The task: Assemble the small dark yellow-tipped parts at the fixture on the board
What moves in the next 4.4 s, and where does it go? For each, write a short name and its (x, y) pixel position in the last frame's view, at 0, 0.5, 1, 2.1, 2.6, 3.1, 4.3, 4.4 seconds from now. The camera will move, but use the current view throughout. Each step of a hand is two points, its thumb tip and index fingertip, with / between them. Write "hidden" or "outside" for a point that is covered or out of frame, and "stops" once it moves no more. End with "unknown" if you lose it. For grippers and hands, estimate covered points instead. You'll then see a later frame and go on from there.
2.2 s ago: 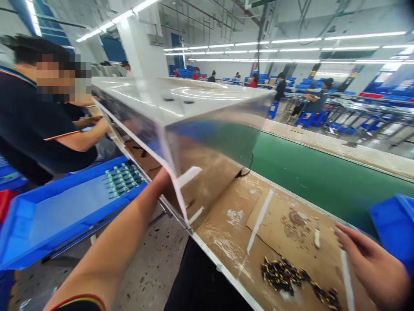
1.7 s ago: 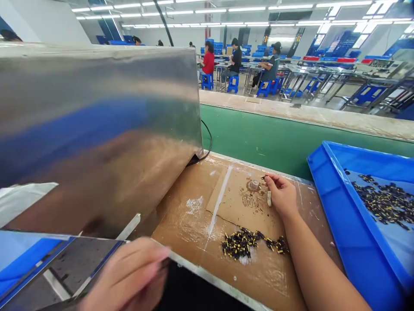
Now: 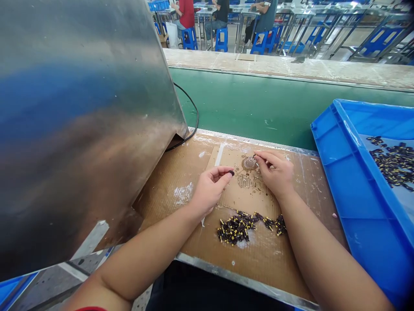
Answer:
small dark yellow-tipped part: (255, 156) (255, 156) (255, 156) (257, 184) (254, 192) (245, 187) stops
small flat dark piece: (232, 173) (231, 173) (232, 173) (239, 177) (241, 180) (239, 181) (245, 182) (244, 184)
left hand: (234, 175)/(234, 170) (234, 175)/(233, 170) (234, 175)/(234, 170) (241, 183)/(241, 177) (240, 183)/(237, 183) (239, 184)/(236, 187) (239, 191)/(244, 184) (238, 191)/(243, 186)
right hand: (258, 157)/(253, 153) (258, 157)/(253, 154) (258, 156)/(255, 153) (262, 180)/(260, 183) (259, 187)/(257, 188) (246, 197)/(247, 187) (254, 194)/(249, 189) (253, 197)/(248, 192)

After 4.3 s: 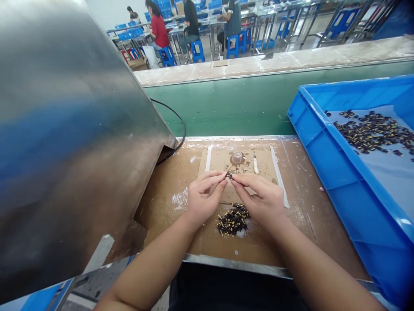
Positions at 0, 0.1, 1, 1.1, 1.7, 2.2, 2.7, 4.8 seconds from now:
small dark yellow-tipped part: (230, 176) (229, 178) (226, 183) (227, 183) (237, 185) (229, 188) (227, 188) hidden
small flat dark piece: (228, 175) (226, 176) (224, 182) (225, 181) (232, 183) (226, 185) (225, 185) hidden
left hand: (225, 183)/(228, 176) (224, 184)/(227, 178) (222, 188)/(226, 184) (222, 188)/(226, 184) (221, 189)/(225, 179) (223, 192)/(227, 186) (223, 192)/(227, 187) unknown
right hand: (237, 183)/(230, 179) (236, 186)/(229, 182) (233, 197)/(226, 190) (233, 196)/(227, 189) (241, 193)/(239, 193) (232, 198)/(229, 196) (231, 197)/(228, 195) outside

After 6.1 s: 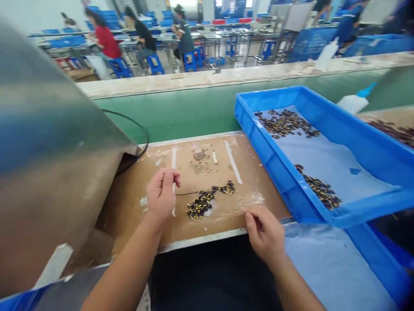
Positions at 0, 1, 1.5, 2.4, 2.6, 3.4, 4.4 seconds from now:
small dark yellow-tipped part: hidden hidden hidden (197, 145) (196, 147) (194, 148) (187, 159)
small flat dark piece: hidden hidden hidden (170, 154) (175, 158) stops
left hand: (169, 174)/(178, 177) outside unknown

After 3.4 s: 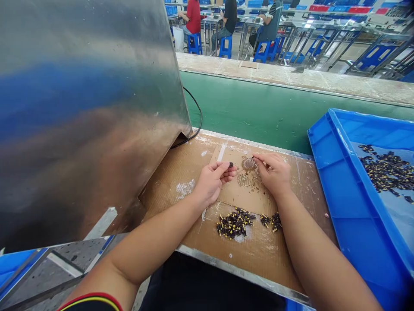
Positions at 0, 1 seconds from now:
small dark yellow-tipped part: (252, 158) (251, 176)
small flat dark piece: (231, 164) (237, 171)
left hand: (231, 162)/(231, 166) (236, 169)/(237, 171)
right hand: (256, 159)/(252, 156) (253, 181)/(253, 173)

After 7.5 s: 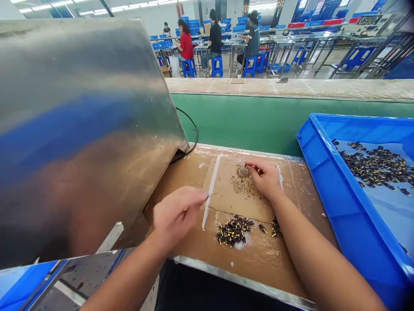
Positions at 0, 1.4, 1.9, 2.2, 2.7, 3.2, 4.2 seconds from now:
small dark yellow-tipped part: (246, 166) (250, 183) (241, 193) (243, 191) (246, 192) (238, 192) (239, 192)
small flat dark piece: (208, 196) (231, 182) (230, 182) (231, 182) (230, 184) (232, 188) (236, 189)
left hand: (207, 192)/(209, 187) (227, 189)/(233, 185) (232, 186)/(231, 184) (234, 187)/(231, 183) (231, 187)/(227, 187) (233, 191)/(229, 189) (236, 194)/(235, 192)
right hand: (248, 167)/(245, 164) (252, 180)/(253, 183) (246, 189)/(246, 191) (248, 190)/(247, 191) (249, 191)/(250, 192) (242, 200)/(241, 192) (245, 199)/(240, 194)

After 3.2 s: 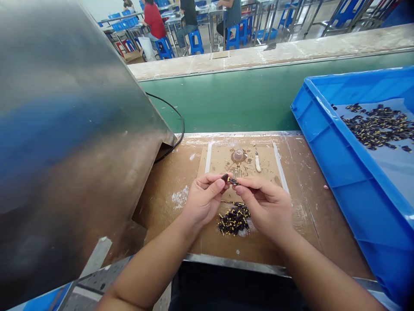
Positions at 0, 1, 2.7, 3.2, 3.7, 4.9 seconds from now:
left hand: (226, 182)/(222, 180) (231, 184)/(230, 182) unknown
right hand: (238, 190)/(236, 182) (242, 188)/(235, 184) (325, 265)/(325, 269) (325, 267)/(319, 264) (333, 275)/(322, 269) unknown

